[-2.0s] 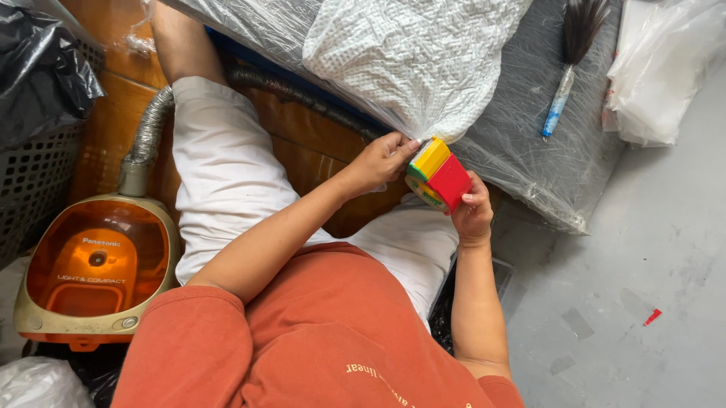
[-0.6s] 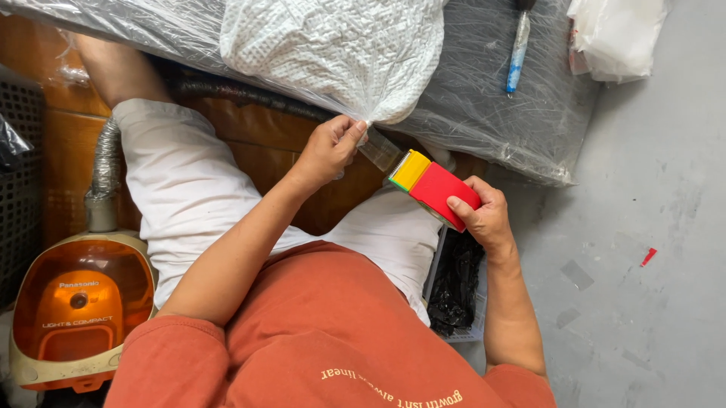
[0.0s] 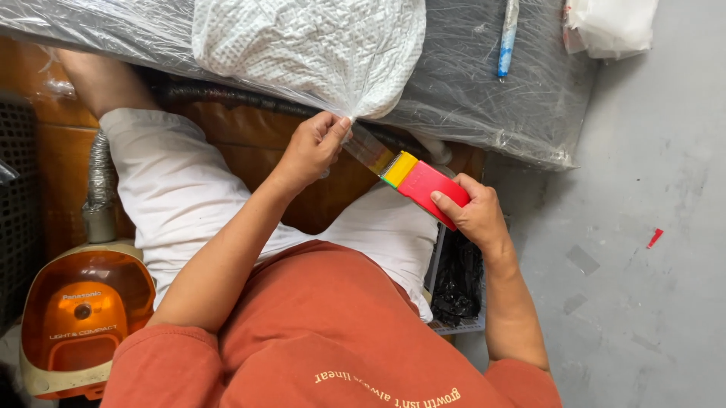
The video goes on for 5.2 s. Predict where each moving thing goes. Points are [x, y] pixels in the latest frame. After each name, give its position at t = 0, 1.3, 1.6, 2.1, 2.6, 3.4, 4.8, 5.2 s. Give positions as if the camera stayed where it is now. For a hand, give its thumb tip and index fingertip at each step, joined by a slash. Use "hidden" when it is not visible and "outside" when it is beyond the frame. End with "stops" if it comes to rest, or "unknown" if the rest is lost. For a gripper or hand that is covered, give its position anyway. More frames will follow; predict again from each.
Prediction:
white pillow in clear plastic bag: [311, 43] [315, 25] outside [321, 5] [315, 56] [311, 44] [309, 24] [322, 46]
red and yellow tape dispenser: [428, 189] [542, 94] stops
left hand: [346, 120]/[348, 138] [340, 121]/[343, 139] [342, 123]/[342, 142] [340, 121]/[341, 139] [339, 122]/[337, 143] [323, 130]/[331, 149] [338, 146]/[339, 146] [358, 157]/[359, 152]
right hand: [436, 195]/[447, 197] [524, 109]/[539, 107] [451, 138]/[460, 123] [379, 153]/[372, 146] [372, 143]/[367, 135] [301, 139]/[299, 144] [329, 131]/[322, 97] [400, 152]/[410, 126]

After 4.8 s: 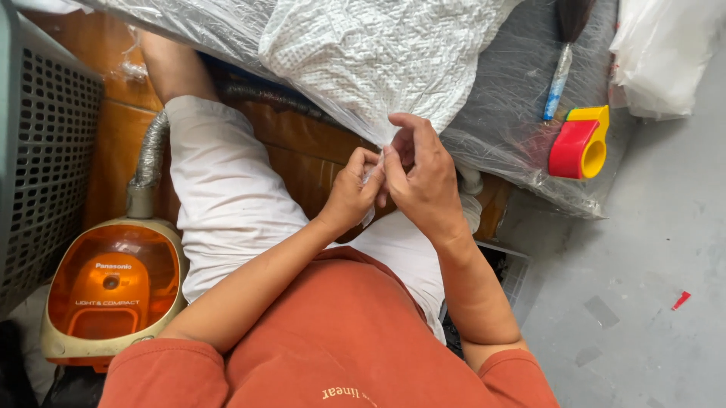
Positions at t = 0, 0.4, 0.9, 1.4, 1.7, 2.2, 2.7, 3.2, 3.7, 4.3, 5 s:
white pillow in clear plastic bag: [380, 51] [387, 72] [393, 76] [383, 92] [378, 100] [377, 105] [376, 100] [377, 102] [382, 93] stops
strip of clear tape: hidden [422, 172] [418, 175] [402, 172] [406, 175] [412, 174] [410, 174] [409, 174] [408, 175] [408, 172] hidden
left hand: [385, 164]/[385, 164] [402, 177]/[402, 172] [402, 170]/[407, 169] [392, 173]/[393, 171] [391, 170]/[394, 171] [393, 169]/[393, 169] [393, 170]/[392, 168] [393, 170]/[393, 168] [394, 170]/[393, 168] [390, 170]/[390, 172] [390, 178]/[388, 182]
right hand: [389, 149]/[391, 118] [445, 178]/[457, 156] [429, 186]/[429, 177] [405, 175]/[402, 173] [416, 182]/[414, 174] [427, 184]/[422, 180] [433, 176]/[424, 178] [425, 174]/[423, 174] [424, 180]/[418, 170] [418, 176]/[414, 173] [370, 166]/[378, 180]

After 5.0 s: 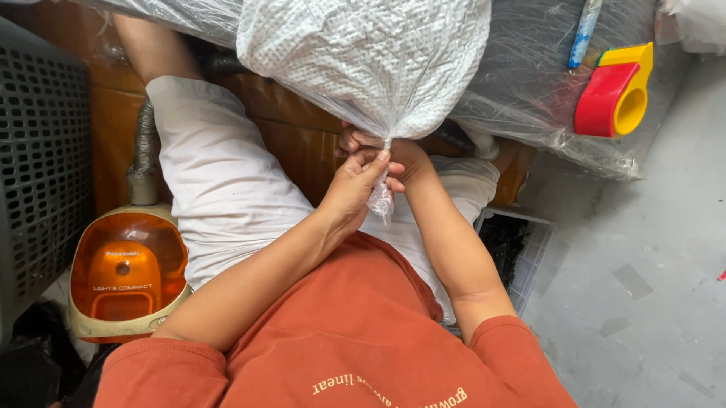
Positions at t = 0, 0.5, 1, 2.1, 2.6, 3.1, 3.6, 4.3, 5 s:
white pillow in clear plastic bag: [369, 57] [368, 47] outside outside outside outside outside outside outside
left hand: [387, 152]/[386, 156] [381, 148]/[383, 145] [387, 151]/[396, 150] [411, 139]/[400, 154] [411, 120]/[400, 137] [418, 151]/[443, 105] [430, 82]/[449, 68] [499, 75]/[555, 65] [432, 91]/[475, 32]
right hand: [367, 138]/[376, 154] [406, 175]/[408, 174] [394, 147]/[388, 145] [426, 155]/[425, 142] [420, 132]/[419, 135] [437, 117]/[437, 110] [427, 123]/[459, 83] [492, 60]/[537, 19] [469, 87]/[505, 46]

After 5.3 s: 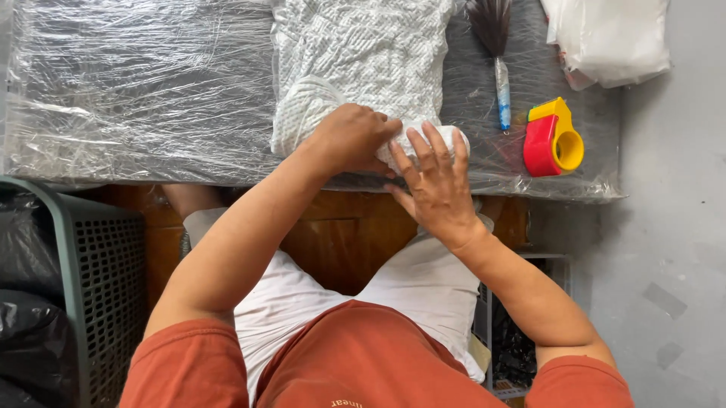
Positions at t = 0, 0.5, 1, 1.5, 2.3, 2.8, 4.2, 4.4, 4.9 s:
white pillow in clear plastic bag: [361, 91] [357, 90] [361, 82] [366, 73] [360, 124] [369, 100] [369, 58] [365, 68] [363, 88]
left hand: [386, 177]/[389, 135] [391, 169]/[380, 115] [366, 164]/[370, 94] [374, 127]/[359, 76] [380, 177]/[361, 130] [402, 149]/[365, 66] [385, 3]/[344, 10] [380, 32]/[342, 31] [382, 125]/[337, 70]
right hand: [384, 185]/[389, 144] [382, 162]/[390, 113] [380, 157]/[384, 108] [390, 119]/[393, 74] [399, 196]/[403, 126] [419, 141]/[402, 85] outside [372, 16]/[392, 30] [367, 64]/[388, 35]

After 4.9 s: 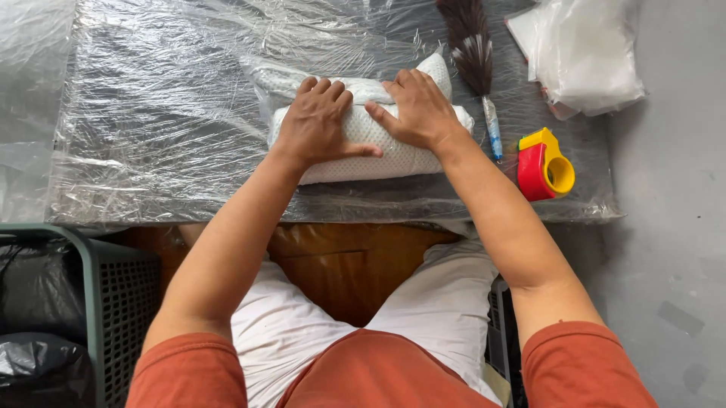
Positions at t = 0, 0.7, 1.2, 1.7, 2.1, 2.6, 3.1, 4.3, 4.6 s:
white pillow in clear plastic bag: [363, 127] [371, 141] [371, 156] [391, 134] [386, 142] [392, 157] [384, 156] stops
red and yellow tape dispenser: [544, 167] [544, 167] [544, 167] [544, 167] [544, 167] [544, 167] [544, 167] [607, 144] [621, 124]
left hand: [382, 158]/[340, 114] [374, 198]/[365, 116] [362, 208]/[364, 144] [375, 187]/[386, 126] [389, 162]/[406, 141] [378, 174]/[407, 165] [383, 169]/[411, 154] [378, 179]/[406, 172] [377, 175]/[403, 173]
right hand: [366, 107]/[383, 82] [369, 174]/[399, 121] [388, 209]/[385, 139] [395, 180]/[403, 135] [395, 179]/[406, 147] [399, 183]/[424, 156] [403, 183]/[420, 151] [599, 152]/[607, 163] [703, 110]/[654, 115]

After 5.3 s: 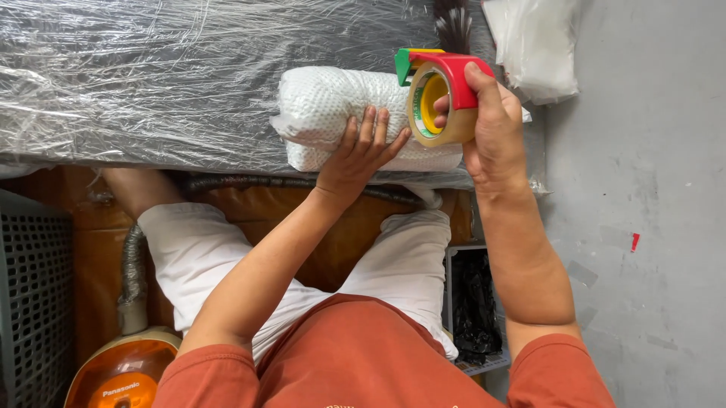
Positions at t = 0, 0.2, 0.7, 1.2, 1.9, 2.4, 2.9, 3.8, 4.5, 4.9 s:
white pillow in clear plastic bag: [380, 116] [380, 117] [382, 116] [381, 106] [381, 95] [387, 116] [385, 118] [388, 107] stops
red and yellow tape dispenser: [445, 96] [435, 106] [439, 101] [428, 103] [409, 224] [394, 212] [400, 205] [385, 228] [505, 130] [543, 135]
left hand: [380, 140]/[408, 131] [383, 141]/[407, 129] [375, 141]/[396, 120] [376, 121]/[386, 99] [370, 140]/[383, 72] [366, 132]/[387, 101] [389, 173]/[386, 102] [377, 163]/[387, 92] stops
right hand: [469, 66]/[448, 77] [452, 75]/[435, 91] [454, 61]/[440, 85] [432, 87]/[420, 97] [413, 241]/[407, 234] [397, 220]/[392, 222] [401, 205]/[396, 213] [386, 206]/[379, 219] [487, 145]/[505, 139] [399, 93]/[399, 55]

